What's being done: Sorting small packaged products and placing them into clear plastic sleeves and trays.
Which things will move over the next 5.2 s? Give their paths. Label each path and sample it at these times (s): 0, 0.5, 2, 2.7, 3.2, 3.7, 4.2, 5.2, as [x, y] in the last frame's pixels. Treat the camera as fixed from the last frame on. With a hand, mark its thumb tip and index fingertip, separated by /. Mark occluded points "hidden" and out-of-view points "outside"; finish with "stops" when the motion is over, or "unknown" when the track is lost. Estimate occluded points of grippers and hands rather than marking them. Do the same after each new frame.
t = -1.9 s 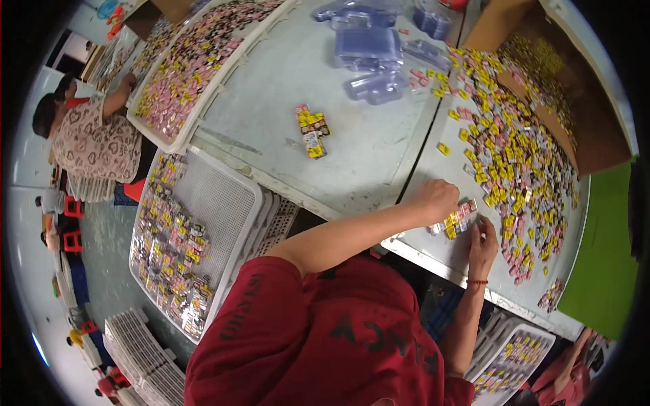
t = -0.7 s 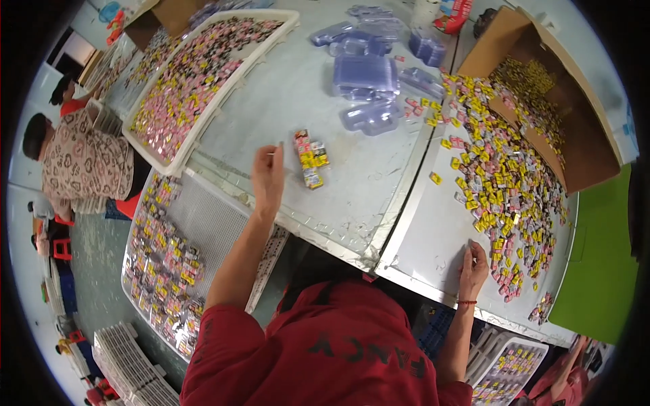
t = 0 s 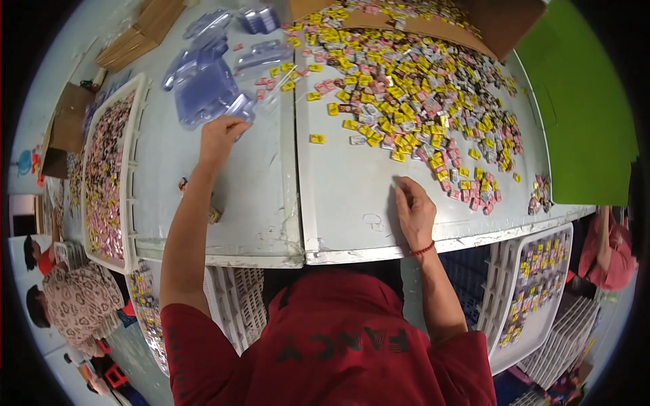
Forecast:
clear plastic blister tray: [236, 110] [230, 110] [362, 219] stops
row of small colorful packets: hidden hidden [411, 191] [402, 195] [401, 199] [395, 197] [397, 200] [403, 206]
left hand: [246, 126]/[242, 122] [243, 127]/[236, 123] [391, 187]/[404, 179] [389, 204]/[395, 186] [403, 191]/[410, 182] [379, 196]/[386, 186] [386, 204]/[397, 186] [404, 181]/[408, 172]
right hand: [399, 189]/[402, 178] [393, 190]/[396, 179] [455, 202]/[459, 188] [415, 208]/[420, 199] [422, 196]/[422, 184] [417, 232]/[420, 215] [418, 214]/[419, 197] [502, 166]/[505, 160]

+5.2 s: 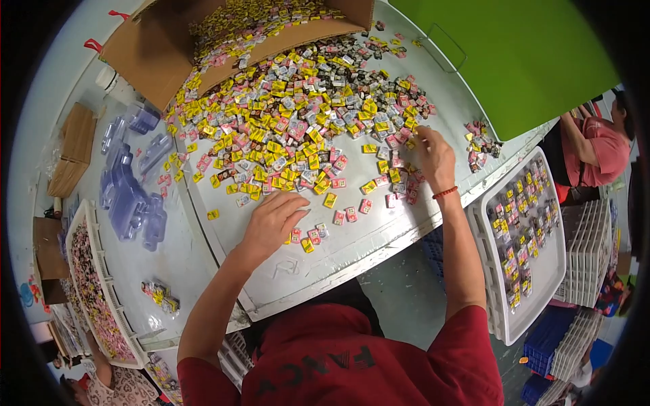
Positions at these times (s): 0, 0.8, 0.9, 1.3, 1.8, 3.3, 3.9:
row of small colorful packets: [307, 238] [307, 238] [307, 238] [307, 238] [307, 238] [314, 229] [309, 222]
left hand: [303, 214]/[303, 204] [360, 162]/[361, 149] [363, 160]/[369, 146] [366, 160]/[371, 151] [375, 157]/[380, 150] [307, 243]/[306, 217] [289, 237]/[291, 212]
right hand: [417, 138]/[418, 129] [383, 152]/[387, 147] [386, 150]/[390, 143] [389, 108]/[389, 99] [387, 110]/[389, 101] [328, 237]/[325, 212] [345, 227]/[339, 206]

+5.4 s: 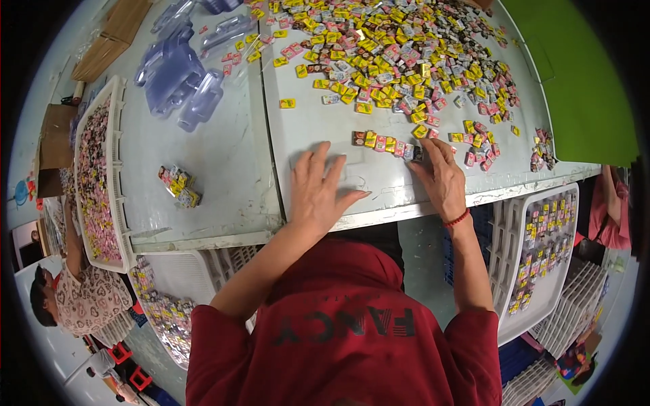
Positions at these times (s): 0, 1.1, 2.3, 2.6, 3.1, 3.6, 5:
clear plastic blister tray: [343, 185] [339, 180] [339, 180] [339, 180] [339, 180] [334, 170] [344, 157]
row of small colorful packets: [386, 144] [382, 142] [380, 143] [356, 160] [333, 167] [333, 164] [345, 155]
left hand: [357, 192]/[340, 159] [345, 148]/[356, 131] [370, 151]/[378, 135] [345, 166]/[354, 151] [328, 173]/[329, 161] [327, 173]/[325, 158] [426, 159]/[434, 150]
right hand: [415, 164]/[424, 138] [406, 160]/[408, 136] [395, 155]/[398, 135] [378, 173]/[377, 153] [360, 176]/[363, 159] [338, 202]/[363, 162] [479, 156]/[482, 146]

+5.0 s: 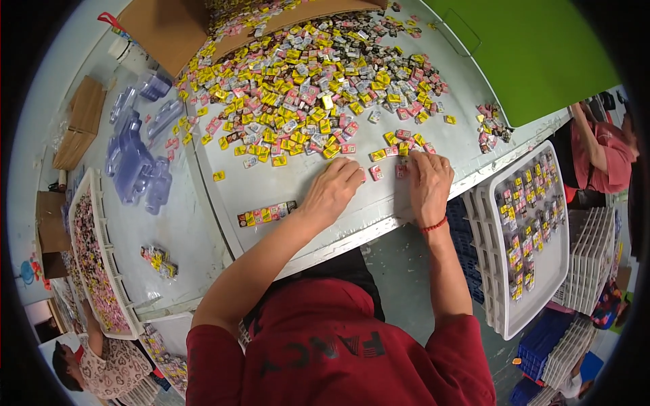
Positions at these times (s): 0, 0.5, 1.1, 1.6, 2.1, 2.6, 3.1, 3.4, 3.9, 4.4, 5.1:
small bunch of candy packets: hidden hidden hidden hidden [376, 170] [381, 178] [376, 175] [373, 174] [363, 189] [352, 204] hidden
left hand: [356, 186]/[361, 175] [347, 184]/[351, 173] [340, 185]/[346, 172] [340, 186]/[341, 176] [345, 173]/[345, 159] [355, 169]/[356, 155] [353, 169]/[355, 154] [360, 177]/[365, 159] [363, 207]/[366, 194] [350, 220]/[350, 206] [346, 230]/[353, 216]
right hand: [413, 163]/[412, 152] [379, 145]/[380, 140] [392, 117]/[402, 102] [394, 121]/[398, 107] [376, 177]/[378, 161] [386, 186]/[384, 174] [380, 186]/[382, 168] [376, 196]/[377, 178] [395, 176]/[396, 159] [359, 212]/[358, 202] [328, 165]/[327, 160]

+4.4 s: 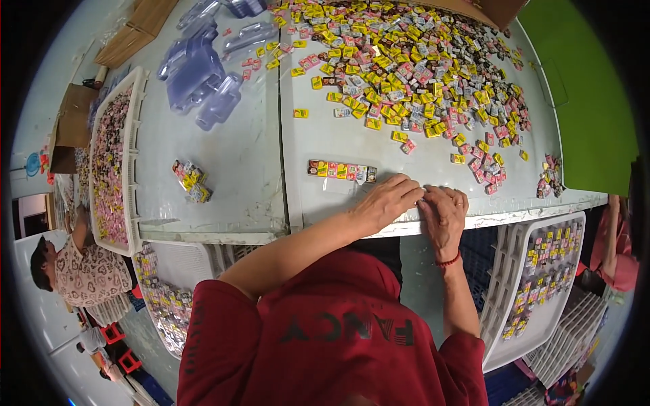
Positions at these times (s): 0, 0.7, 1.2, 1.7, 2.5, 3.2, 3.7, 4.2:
small bunch of candy packets: [421, 193] hidden hidden hidden hidden [345, 186] stops
left hand: [413, 206]/[421, 193] [405, 215]/[418, 204] [388, 224]/[404, 211] [392, 228]/[407, 215] [372, 231]/[381, 220] [338, 197]/[340, 185] stops
right hand: [423, 202]/[428, 193] [419, 147]/[420, 143] [407, 98]/[408, 91] [387, 92]/[392, 90] [378, 102]/[377, 87] [357, 194]/[355, 183] [359, 199]/[358, 190] [362, 207]/[358, 195]

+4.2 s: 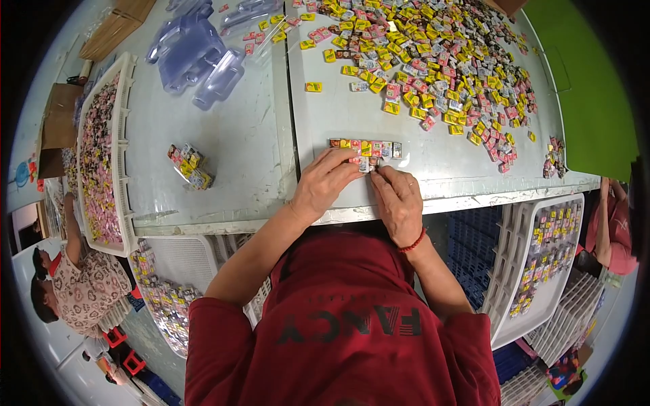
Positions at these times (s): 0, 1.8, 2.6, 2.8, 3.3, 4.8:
filled clear blister pack: [189, 165] [189, 165] [189, 165] [189, 165] [189, 165] [200, 153]
stack of filled blister packs: [190, 168] [190, 168] [190, 168] [190, 168] [190, 168] [200, 153]
clear plastic blister tray: [366, 152] [373, 156] [371, 150] [370, 153] [205, 149] [218, 130]
row of small colorful packets: [366, 148] hidden [367, 147] [364, 150] [192, 159] [208, 137]
small bunch of candy packets: [365, 163] [371, 162] [370, 161] [374, 164] [207, 142] hidden
left hand: [357, 176]/[355, 167] [379, 178]/[376, 130] [350, 142]/[347, 139] [353, 144]/[348, 145] [203, 165]/[214, 163] [171, 153]/[209, 150]
right hand: [379, 186]/[375, 173] [382, 179]/[386, 144] [397, 164]/[401, 144] [399, 155]/[406, 131] [221, 119]/[218, 104] [210, 128]/[223, 130]

